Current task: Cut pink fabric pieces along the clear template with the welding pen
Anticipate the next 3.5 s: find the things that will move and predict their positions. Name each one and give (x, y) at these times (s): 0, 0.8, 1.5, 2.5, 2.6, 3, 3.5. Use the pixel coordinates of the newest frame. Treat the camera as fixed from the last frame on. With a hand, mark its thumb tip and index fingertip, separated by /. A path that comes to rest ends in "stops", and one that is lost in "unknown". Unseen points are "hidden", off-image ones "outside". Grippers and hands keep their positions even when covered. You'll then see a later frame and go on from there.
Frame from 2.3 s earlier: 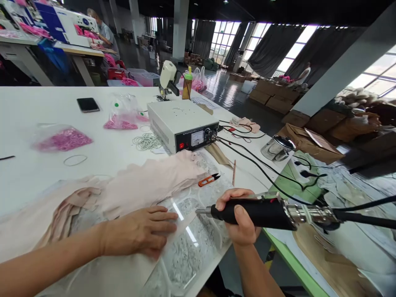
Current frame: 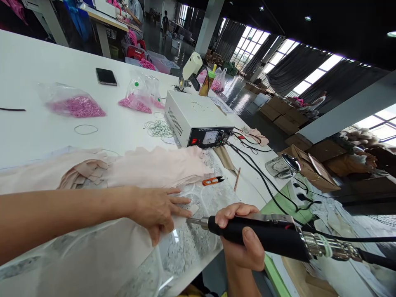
black ultrasonic welding pen: (267, 236) (265, 242) (258, 247) (259, 243) (263, 244) (262, 244) (272, 240)
left hand: (158, 242)/(154, 235) (156, 236)/(156, 236) (155, 244)/(154, 237) (156, 243)/(159, 236) (156, 243)/(163, 236) (157, 242)/(164, 235) (155, 243)/(165, 233)
right hand: (247, 227)/(240, 216) (244, 234)/(236, 222) (239, 237)/(231, 226) (241, 236)/(234, 223) (242, 236)/(234, 223) (241, 235)/(235, 222) (245, 226)/(243, 215)

